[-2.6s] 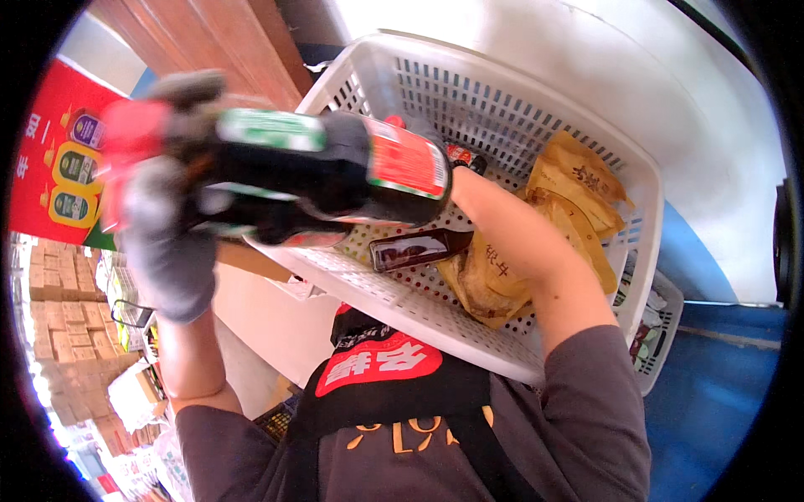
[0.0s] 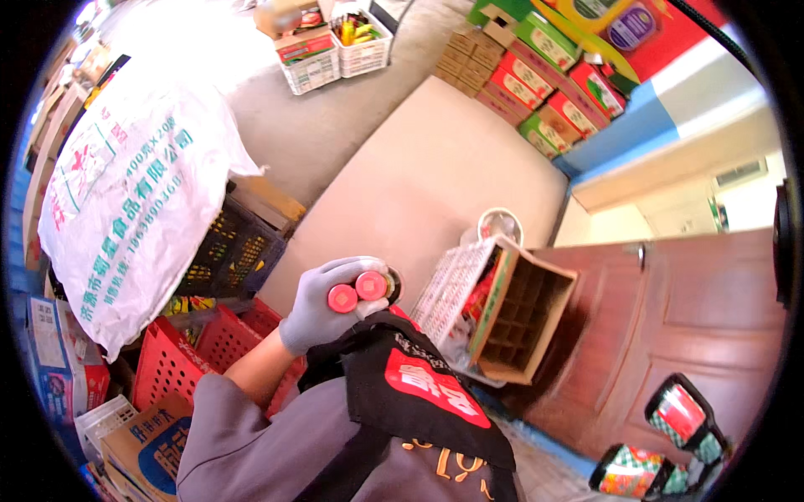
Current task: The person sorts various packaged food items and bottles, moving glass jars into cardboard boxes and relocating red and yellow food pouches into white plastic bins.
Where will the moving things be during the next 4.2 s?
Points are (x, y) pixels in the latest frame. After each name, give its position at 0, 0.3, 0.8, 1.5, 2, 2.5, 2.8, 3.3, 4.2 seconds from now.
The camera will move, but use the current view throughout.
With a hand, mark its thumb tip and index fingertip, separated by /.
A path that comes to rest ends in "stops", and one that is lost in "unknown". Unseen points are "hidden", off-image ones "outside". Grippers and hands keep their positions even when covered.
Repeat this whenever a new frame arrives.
pair of red-capped soy sauce bottles: (367, 289) (315, 191) (313, 71) outside outside (338, 3) (339, 12) (337, 8) hidden
pair of red-capped soy sauce bottles: (663, 442) (646, 247) (535, 27) outside outside (362, 3) (356, 23) (350, 17) (346, 25)
left hand: (381, 301)/(379, 268) (319, 182)/(309, 157) (306, 51)/(297, 48) outside outside outside (344, 4)/(335, 4) stops

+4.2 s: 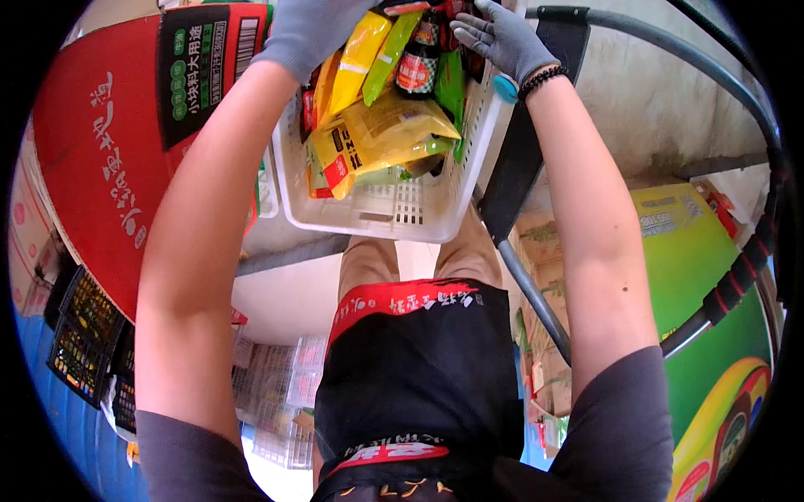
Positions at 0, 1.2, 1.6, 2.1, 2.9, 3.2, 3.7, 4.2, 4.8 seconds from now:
gold dried daylily pouch: (396, 132) (448, 161) (468, 210) (467, 212) (464, 206) (463, 208) (464, 207) (457, 213) (470, 202)
bunch of yellow hot-pot tofu pouches: (371, 58) (371, 58) (371, 58) (371, 58) (357, 78) (345, 85) (359, 82) (362, 65) (307, 235)
left hand: outside (320, 79)/(318, 61) (392, 97)/(356, 60) (401, 106)/(365, 69) (362, 93)/(348, 91) (370, 109)/(330, 70) (378, 102)/(339, 78) (349, 84)/(329, 55) (261, 292)/(241, 234)
right hand: (479, 3)/(464, 7) (474, 221)/(478, 205) (484, 258)/(477, 260) (485, 257)/(480, 250) (480, 260)/(476, 259) (479, 260)/(475, 253) (477, 258)/(474, 249) (478, 259)/(466, 256) (478, 258)/(474, 257)

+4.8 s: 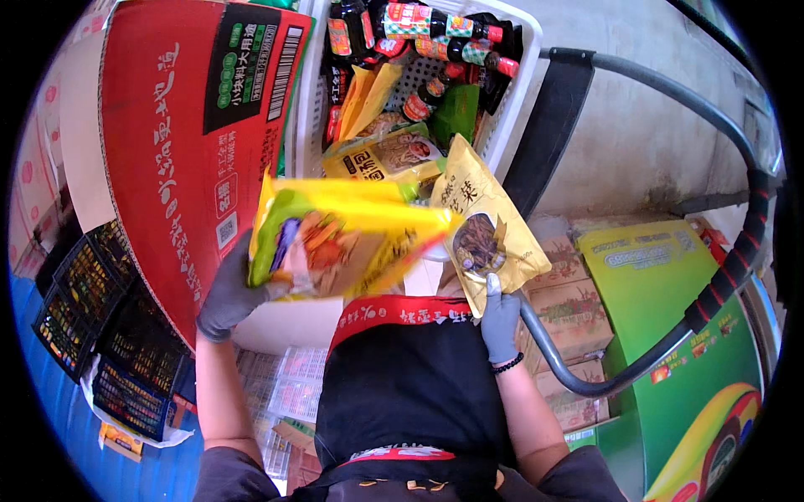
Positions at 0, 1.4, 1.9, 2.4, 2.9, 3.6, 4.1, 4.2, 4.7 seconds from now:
gold dried daylily pouch: (485, 226) (321, 253) (390, 240) (365, 247) (368, 260) (365, 254) (363, 250) (363, 249) (395, 265)
bunch of yellow hot-pot tofu pouches: (345, 238) (311, 305) (323, 286) (307, 296) (314, 316) (319, 317) (323, 317) (321, 317) (328, 326)
yellow-green mushroom soup pouch: (383, 157) (362, 282) (356, 333) (343, 343) (340, 361) (351, 362) (359, 363) stops
pale green lotus seed pouches: hidden (345, 179) (345, 179) (340, 180) (357, 175) (391, 166) (391, 125) (388, 133) (425, 134)
bunch of orange-and-green pouches: (367, 98) (367, 98) (367, 98) (367, 98) (367, 98) (367, 98) (364, 100) (367, 98) (385, 113)
left hand: (287, 289)/(272, 230) (307, 345)/(301, 326) (311, 353)/(326, 336) (302, 357)/(316, 338) (299, 370)/(312, 350) unknown
right hand: (489, 278)/(484, 277) (411, 284)/(406, 266) (370, 389)/(382, 371) (383, 198)/(383, 160) (380, 168)/(363, 139) (410, 158)/(395, 150) (390, 108)/(370, 87) (395, 116)/(372, 89) (418, 116)/(410, 110)

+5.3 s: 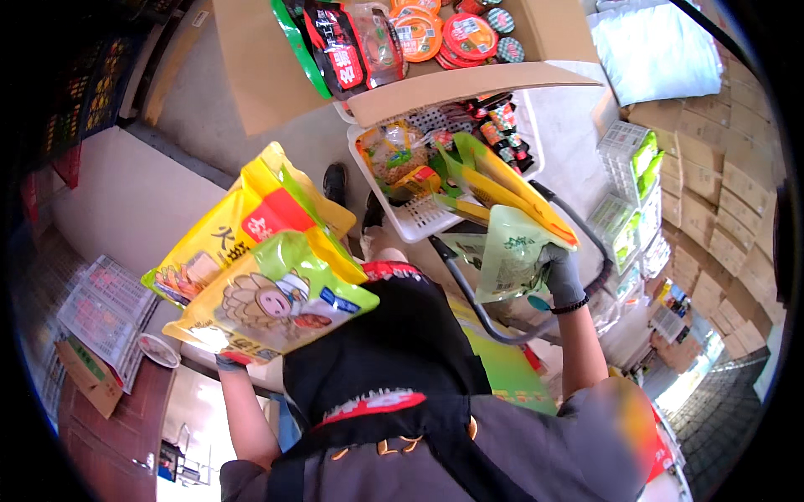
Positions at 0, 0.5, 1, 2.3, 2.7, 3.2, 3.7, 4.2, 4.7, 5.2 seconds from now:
gold dried daylily pouch: (308, 195) (255, 175) (188, 238) hidden hidden hidden hidden hidden (76, 413) (73, 421)
bunch of yellow hot-pot tofu pouches: (226, 236) (190, 243) (211, 296) (78, 355) hidden hidden hidden hidden (76, 419) (76, 432)
yellow-green mushroom soup pouch: (274, 301) (260, 283) (266, 260) hidden hidden hidden hidden hidden hidden hidden
pale green lotus seed pouches: (509, 255) (574, 259) (448, 140) (62, 215) (34, 277) hidden hidden hidden hidden hidden
bunch of orange-and-green pouches: (502, 186) (563, 134) (388, 73) (91, 196) (48, 252) hidden hidden hidden (43, 333) (43, 333)
left hand: (213, 320)/(234, 303) (231, 322)/(244, 296) (245, 345)/(238, 321) (93, 377)/(94, 362) unknown
right hand: (540, 251)/(536, 233) (618, 257)/(606, 222) (484, 122)/(460, 103) (46, 207)/(47, 204) unknown

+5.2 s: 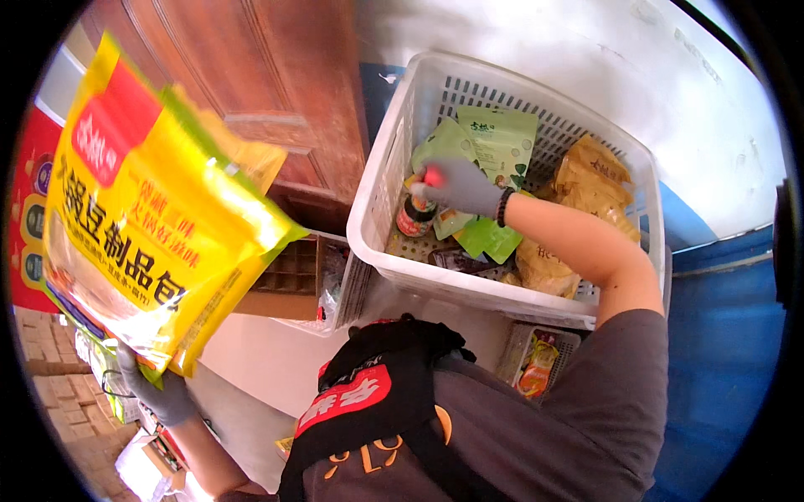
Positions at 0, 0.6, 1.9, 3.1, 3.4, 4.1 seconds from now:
bunch of yellow hot-pot tofu pouches: (151, 226) (520, 94) (498, 201) stops
bunch of orange-and-green pouches: (484, 235) (484, 235) (468, 221) (488, 81) (469, 155) (528, 89)
single red-capped soy sauce bottle: (418, 206) (653, 182) (644, 200) stops
left hand: (121, 348)/(126, 320) (393, 37)/(395, 18) (496, 192)/(507, 195) (478, 2)/outside (467, 101)/(456, 91) (516, 88)/(542, 86)
right hand: (420, 194)/(423, 176) (692, 175)/(696, 164) (669, 187)/(679, 179) stops

